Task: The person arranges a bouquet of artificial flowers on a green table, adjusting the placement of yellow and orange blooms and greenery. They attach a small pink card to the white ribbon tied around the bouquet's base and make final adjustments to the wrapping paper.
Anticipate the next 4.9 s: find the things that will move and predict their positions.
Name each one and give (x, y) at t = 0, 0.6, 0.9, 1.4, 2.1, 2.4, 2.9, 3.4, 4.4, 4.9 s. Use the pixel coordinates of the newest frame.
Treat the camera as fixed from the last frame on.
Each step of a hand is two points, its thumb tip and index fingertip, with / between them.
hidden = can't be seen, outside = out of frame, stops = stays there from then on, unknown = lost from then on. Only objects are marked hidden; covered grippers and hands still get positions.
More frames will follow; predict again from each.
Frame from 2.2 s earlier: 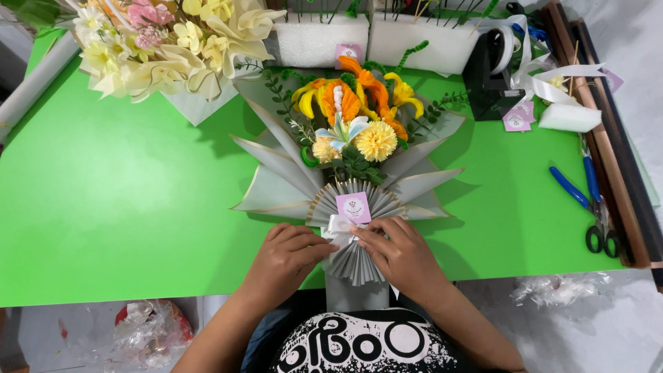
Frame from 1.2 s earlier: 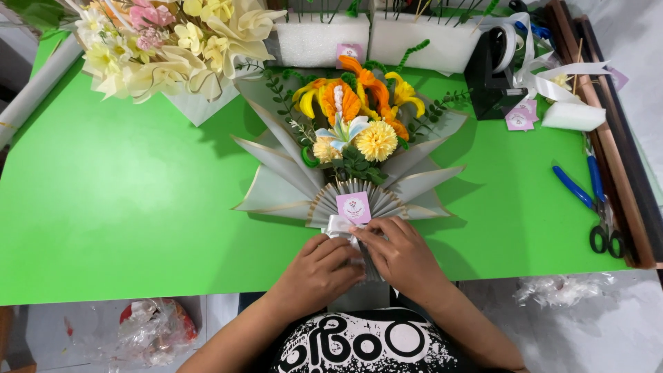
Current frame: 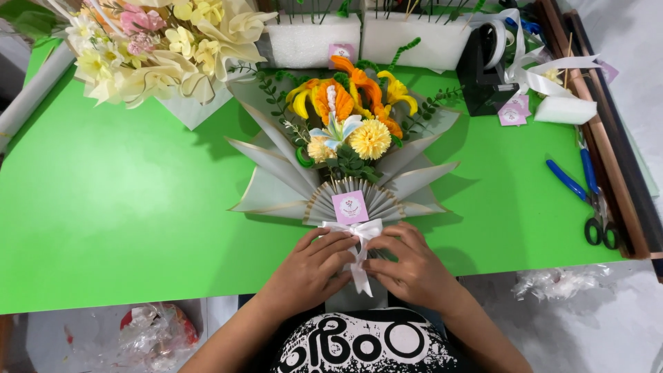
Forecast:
left hand: (353, 271)/(351, 260) (356, 268)/(364, 259) (353, 270)/(381, 266) (364, 270)/(381, 266) (358, 277)/(372, 278) (328, 251)/(347, 244) (323, 230)/(328, 236) (302, 217)/(307, 204) (323, 183)/(324, 177) (324, 187)/(320, 184)
right hand: (368, 268)/(366, 266) (378, 234)/(359, 229) (374, 233)/(357, 229) (376, 231)/(357, 229) (391, 227)/(357, 229) (401, 221)/(372, 214) (385, 229)/(378, 230) (405, 213)/(398, 203) (355, 207)/(353, 188) (336, 182)/(337, 177)

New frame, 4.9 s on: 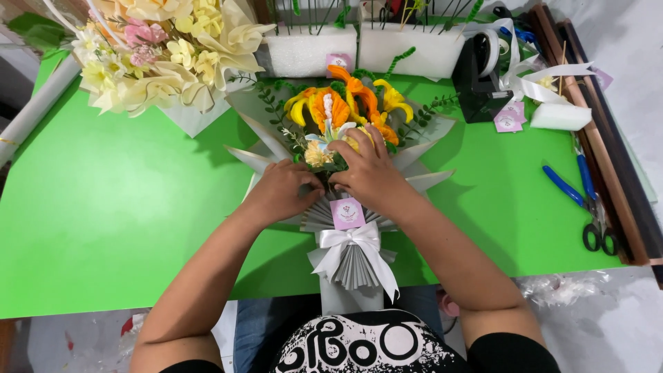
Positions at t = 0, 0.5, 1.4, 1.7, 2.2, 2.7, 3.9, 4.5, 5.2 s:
left hand: (324, 191)/(320, 189) (324, 187)/(325, 185) (316, 192)/(329, 187) (322, 187)/(340, 183) (339, 190)/(329, 187) (334, 185)/(328, 184) (330, 183)/(327, 181) (323, 208)/(329, 196) (213, 222)/(192, 206)
right hand: (335, 186)/(336, 181) (327, 185)/(333, 184) (385, 189)/(380, 186) (365, 197)/(359, 195) (350, 219)/(359, 199) (351, 219)/(361, 201) (355, 215)/(362, 198) (387, 216)/(382, 204) (474, 207)/(490, 191)

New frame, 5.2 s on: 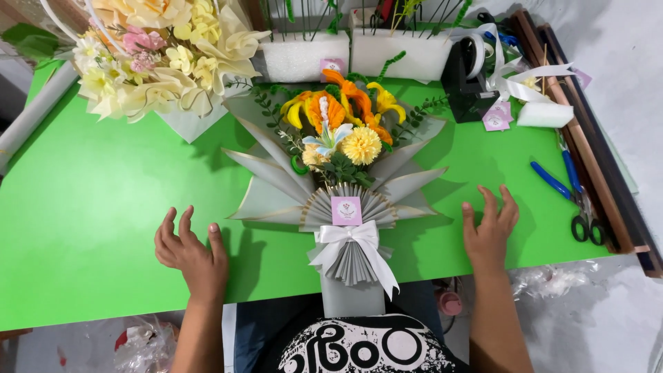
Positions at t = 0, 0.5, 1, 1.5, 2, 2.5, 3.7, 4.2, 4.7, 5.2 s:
left hand: (212, 225)/(191, 209) (225, 220)/(205, 200) (224, 216)/(215, 190) (227, 183)/(221, 162) (235, 159)/(225, 140) (241, 159)/(227, 140) (245, 162)/(229, 142) stops
right hand: (467, 204)/(481, 188) (457, 202)/(475, 181) (455, 198)/(467, 175) (454, 178)/(459, 159) (449, 152)/(455, 135) stops

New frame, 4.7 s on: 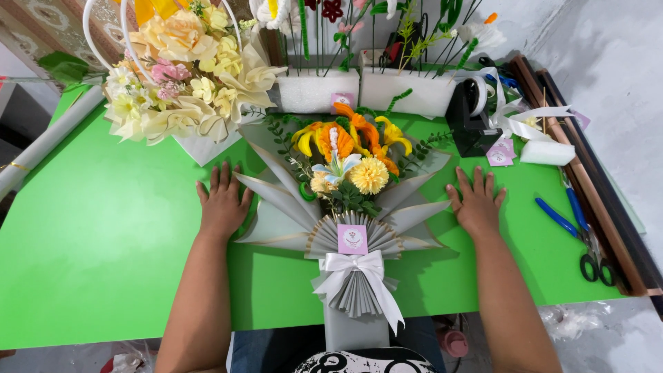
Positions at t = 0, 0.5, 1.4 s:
right hand: (449, 185)/(459, 170) (449, 185)/(459, 170) (554, 184)/(571, 177)

